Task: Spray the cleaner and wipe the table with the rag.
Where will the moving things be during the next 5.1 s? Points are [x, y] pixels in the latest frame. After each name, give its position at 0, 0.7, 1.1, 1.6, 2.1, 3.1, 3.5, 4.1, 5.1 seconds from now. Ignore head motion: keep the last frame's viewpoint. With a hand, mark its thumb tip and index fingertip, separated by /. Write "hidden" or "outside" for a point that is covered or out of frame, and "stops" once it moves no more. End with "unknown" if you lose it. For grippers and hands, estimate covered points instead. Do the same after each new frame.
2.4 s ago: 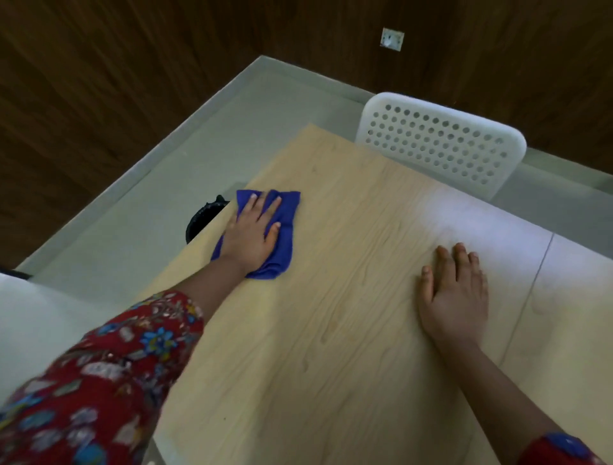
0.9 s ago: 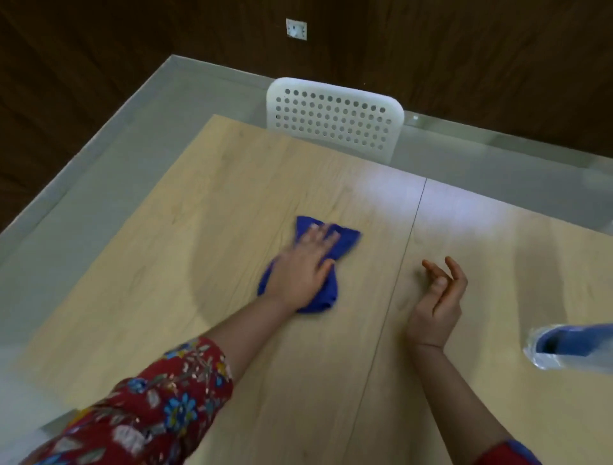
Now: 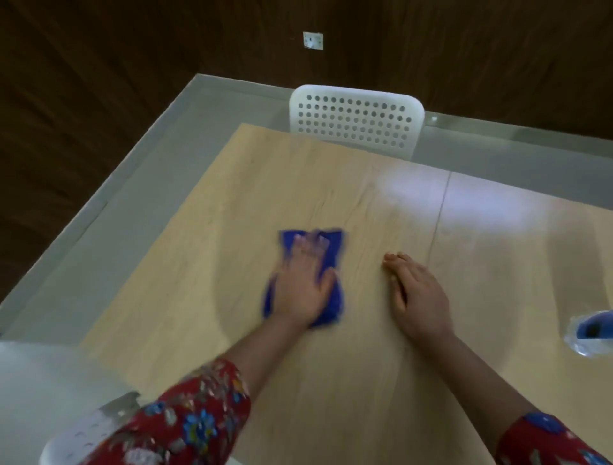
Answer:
blue rag: [308, 275] [142, 295] [229, 295] [259, 335] [349, 346] [276, 345] [305, 434] [177, 349] [121, 316]
left hand: [328, 270]/[319, 241] [159, 283]/[151, 260] [248, 293]/[244, 262] [281, 338]/[276, 298] [371, 352]/[367, 312] [300, 339]/[279, 306] [326, 448]/[331, 397] [196, 345]/[196, 309] [122, 302]/[113, 280]
right hand: [395, 279]/[388, 261] [331, 275]/[343, 256] [333, 275]/[341, 256] [371, 336]/[356, 323] [463, 371]/[453, 344] [435, 372]/[432, 337] [412, 381]/[412, 341] [312, 367]/[315, 326] [313, 361]/[318, 328]

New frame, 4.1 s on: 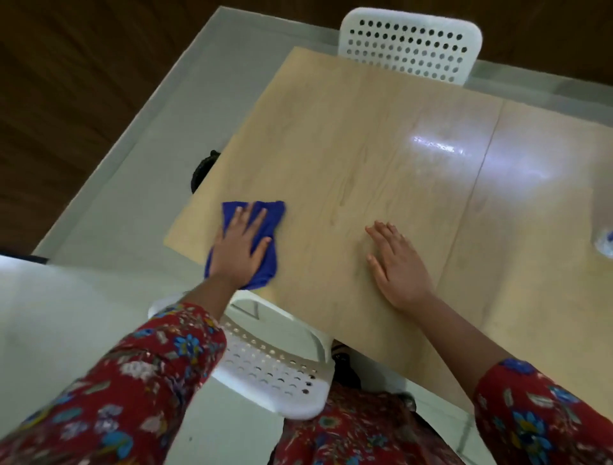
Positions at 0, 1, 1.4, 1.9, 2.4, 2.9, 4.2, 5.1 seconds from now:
blue rag: [249, 243] [194, 218] [299, 236] [301, 237] [279, 219] [273, 200] [286, 108] [316, 156]
left hand: [266, 239]/[262, 213] [196, 205]/[184, 188] [310, 215]/[299, 196] [266, 233]/[260, 228] [240, 230]/[243, 207] [208, 255]/[171, 245] [278, 158]/[272, 141] [281, 160]/[274, 141]
right hand: [371, 254]/[372, 225] [370, 252]/[372, 230] [351, 223]/[352, 224] [313, 227]/[331, 207] [298, 240]/[307, 224] [266, 198]/[257, 181] [277, 102]/[274, 90] [314, 162]/[304, 145]

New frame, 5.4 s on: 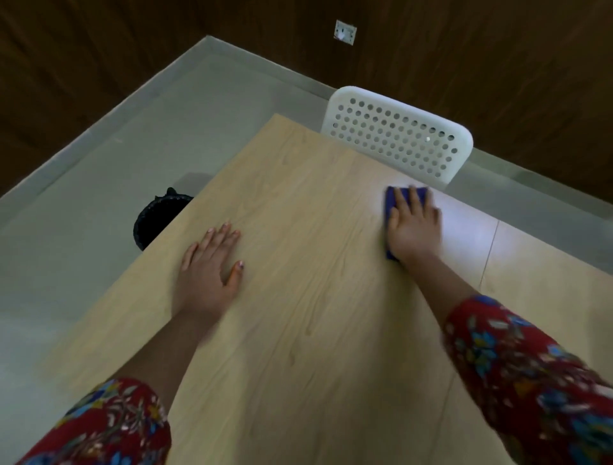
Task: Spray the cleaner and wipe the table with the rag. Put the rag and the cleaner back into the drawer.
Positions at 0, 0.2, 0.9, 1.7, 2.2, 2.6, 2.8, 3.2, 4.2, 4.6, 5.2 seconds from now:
blue rag: [404, 219] [255, 306] [341, 342] [388, 231] [336, 366] [362, 350] [368, 416] outside outside outside outside
left hand: [239, 260]/[236, 230] [233, 260]/[236, 230] [268, 308]/[270, 278] [355, 339]/[350, 303] [353, 340]/[349, 304] [348, 365]/[349, 332] [376, 460]/[380, 420] outside outside outside outside
right hand: [396, 205]/[400, 186] [258, 334]/[242, 307] [355, 388]/[335, 366] [425, 240]/[418, 224] [391, 435]/[375, 395] [408, 439]/[404, 400] outside outside outside outside outside

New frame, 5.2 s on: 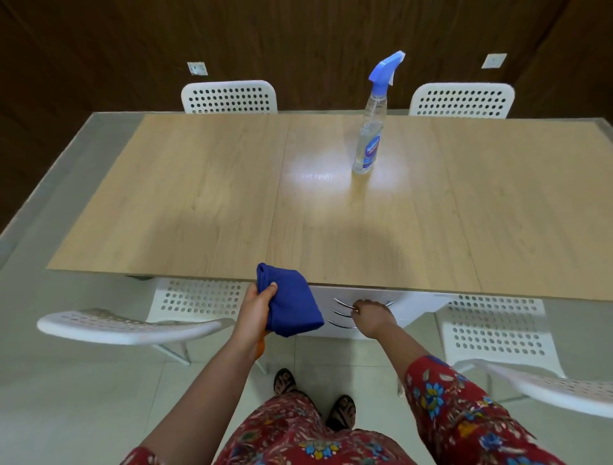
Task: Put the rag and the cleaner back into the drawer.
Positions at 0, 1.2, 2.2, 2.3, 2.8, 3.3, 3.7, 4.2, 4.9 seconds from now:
blue rag: [290, 301] [355, 352] [335, 359] stops
clear spray bottle with blue nozzle: [374, 119] [374, 119] [374, 119] [374, 119] [374, 119] [381, 127] [393, 214] [361, 343] [386, 338]
white drawer with metal handle: [364, 298] [365, 349] stops
left hand: [274, 283]/[272, 277] [300, 353]/[302, 340] [300, 233]/[300, 220] [306, 232]/[300, 213] [314, 232]/[299, 208] [314, 231]/[300, 207] [294, 232]/[290, 215] [282, 287]/[282, 262] [285, 294]/[282, 264]
right hand: [356, 308]/[359, 309] [354, 366]/[357, 362] [362, 248]/[356, 246] [365, 230]/[359, 228] [357, 163]/[386, 149] [357, 146]/[382, 134] [370, 237]/[384, 213] [362, 364]/[370, 330] [362, 342]/[408, 326]

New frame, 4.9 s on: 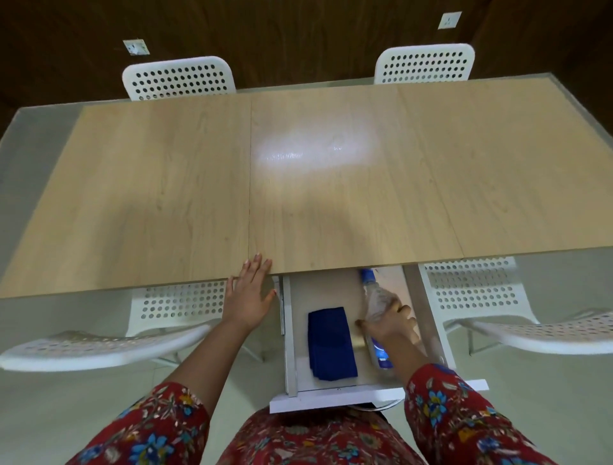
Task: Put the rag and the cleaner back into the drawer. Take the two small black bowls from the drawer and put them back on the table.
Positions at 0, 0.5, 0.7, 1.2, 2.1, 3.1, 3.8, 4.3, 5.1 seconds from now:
clear spray bottle with blue nozzle: [379, 314] [381, 327] [381, 327] [381, 327] hidden hidden hidden hidden hidden
white drawer with metal handle: [359, 337] [365, 337] [365, 334] [358, 296] [349, 274] stops
white drawer with metal handle: hidden hidden hidden hidden [348, 292] [351, 327] stops
small black square bowl with light rim: hidden hidden hidden hidden hidden [342, 318] [331, 334] [338, 226] [334, 224]
small black square bowl: hidden hidden hidden hidden hidden hidden [329, 342] [335, 232] [333, 230]
right hand: [357, 322]/[398, 300] [373, 415]/[363, 402] [378, 401]/[373, 402] [369, 318]/[358, 318] [335, 307]/[330, 293] [358, 319]/[360, 322] [361, 333]/[367, 342] [361, 245]/[364, 257] [358, 382]/[352, 367]

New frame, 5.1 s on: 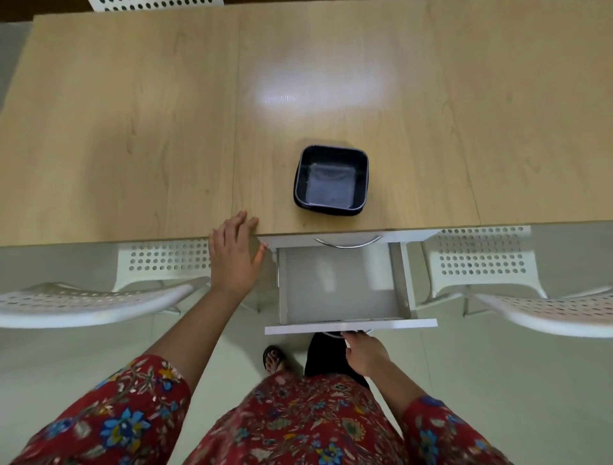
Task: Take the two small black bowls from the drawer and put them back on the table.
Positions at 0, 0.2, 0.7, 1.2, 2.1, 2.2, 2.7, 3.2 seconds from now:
white drawer with metal handle: [347, 290] [347, 290] [346, 258] [341, 251] hidden hidden hidden hidden
small black square bowl with light rim: [331, 179] [331, 179] [331, 179] [331, 179] [374, 118] [381, 107] [381, 85] [381, 83]
small black square bowl: [329, 186] [329, 186] [329, 186] [329, 186] [317, 165] [301, 143] [276, 94] [276, 90]
left hand: [262, 244]/[251, 222] [263, 244]/[252, 222] [263, 242]/[252, 222] [262, 236]/[253, 223] [282, 170]/[293, 175] [269, 153]/[280, 159] [248, 106]/[258, 111] [249, 97]/[253, 104]
right hand: [348, 346]/[343, 330] [348, 336]/[347, 332] [341, 270]/[345, 263] [344, 258]/[342, 266] [402, 137]/[415, 105] [408, 125]/[420, 96] [407, 87]/[409, 62] [399, 87]/[420, 76]

